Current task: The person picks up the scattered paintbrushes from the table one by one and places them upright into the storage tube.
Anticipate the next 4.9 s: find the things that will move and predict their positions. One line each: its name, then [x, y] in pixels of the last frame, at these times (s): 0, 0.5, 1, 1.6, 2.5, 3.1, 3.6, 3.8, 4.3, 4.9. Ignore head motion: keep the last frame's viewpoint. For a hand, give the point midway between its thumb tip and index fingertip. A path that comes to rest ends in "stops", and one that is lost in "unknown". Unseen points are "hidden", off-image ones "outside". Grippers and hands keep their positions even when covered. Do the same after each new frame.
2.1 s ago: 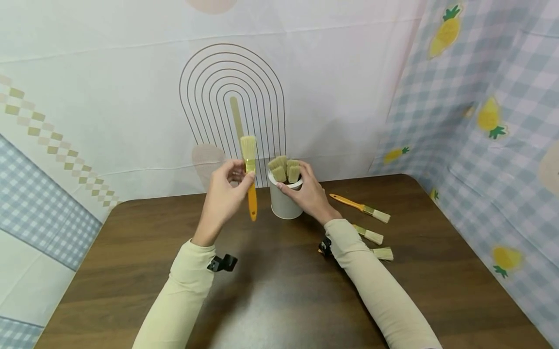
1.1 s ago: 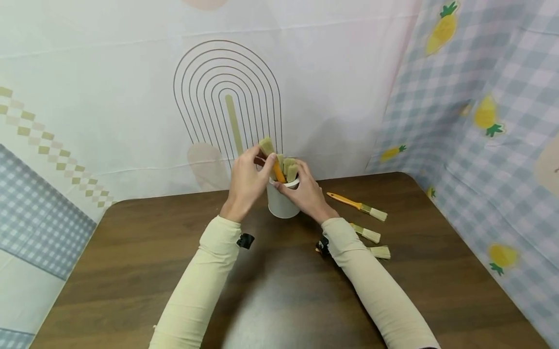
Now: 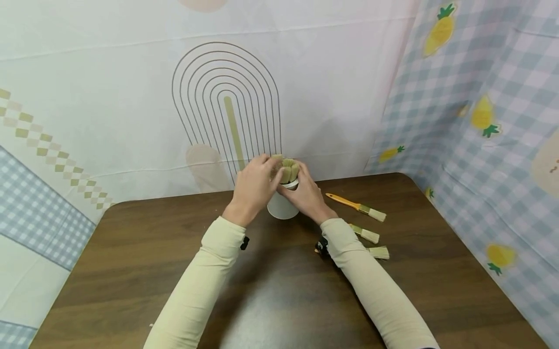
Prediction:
white cylindrical storage tube: [283, 203] [280, 206] [271, 214] stops
orange-handled paintbrush: [356, 207] [356, 207] [356, 207] [356, 207] [344, 204] [351, 205] stops
left hand: [285, 166] [262, 179] [274, 183] stops
right hand: [284, 173] [280, 174] [279, 176] [285, 180] [348, 204] [351, 208] [352, 199] [353, 199] [351, 204] [348, 201]

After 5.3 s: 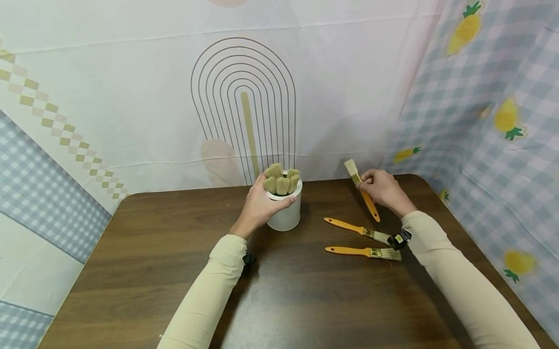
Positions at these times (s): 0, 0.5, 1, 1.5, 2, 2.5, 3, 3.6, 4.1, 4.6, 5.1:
orange-handled paintbrush: [362, 190] [349, 172] [330, 153] [308, 151] [296, 169] [292, 177] [291, 178] hidden hidden hidden hidden
orange-handled paintbrush: [357, 229] [357, 229] [357, 229] [357, 229] [357, 229] [357, 229] [357, 229] [357, 229] [354, 225] [346, 221] [350, 219]
right hand: [360, 184] [348, 165] [331, 149] [309, 145] [301, 163] [297, 169] [294, 167] [347, 194] [352, 224] stops

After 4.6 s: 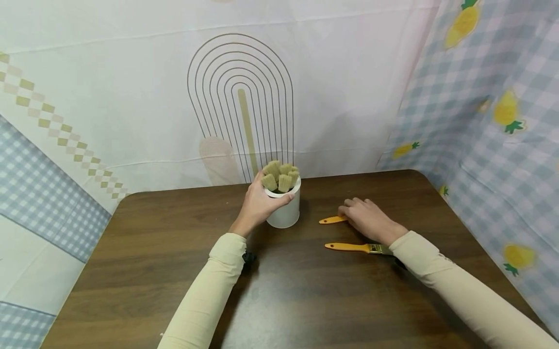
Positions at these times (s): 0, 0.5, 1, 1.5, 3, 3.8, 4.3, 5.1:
orange-handled paintbrush: [344, 218] [348, 216] [348, 214] [345, 215] [348, 203] hidden [296, 160] [277, 179]
right hand: [345, 218] [348, 220] [351, 201] [350, 211] [349, 194] [335, 165] [307, 156] [288, 177]

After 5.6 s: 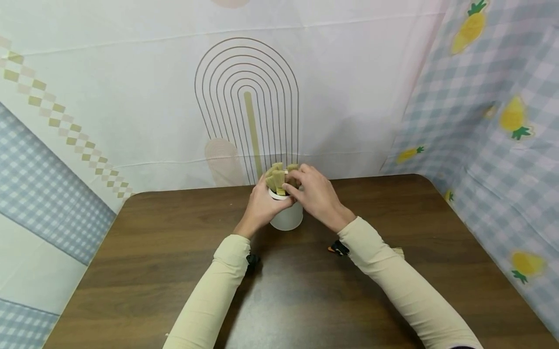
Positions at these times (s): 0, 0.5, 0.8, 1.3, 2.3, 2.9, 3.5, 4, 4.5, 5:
orange-handled paintbrush: [332, 249] [332, 249] [332, 249] [362, 250] [361, 244] [358, 243] [361, 241] [356, 210] [338, 174] [318, 155]
right hand: [286, 186] [288, 189] [322, 194] [354, 240] [362, 238] [359, 243] [356, 236] [353, 201] [337, 171] [318, 152]

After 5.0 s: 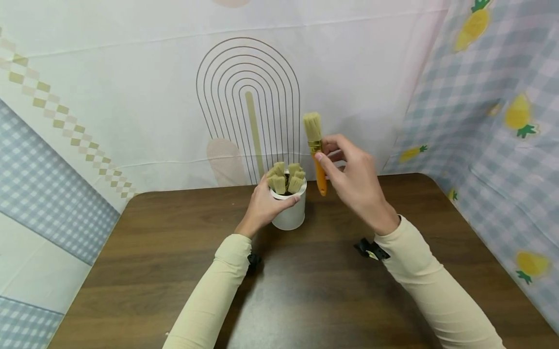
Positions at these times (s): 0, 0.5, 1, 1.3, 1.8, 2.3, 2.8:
orange-handled paintbrush: [318, 155] [304, 151] [297, 158] [291, 167] [284, 168] stops
right hand: [319, 152] [308, 146] [300, 146] [294, 155] [281, 153] [279, 165] [282, 164]

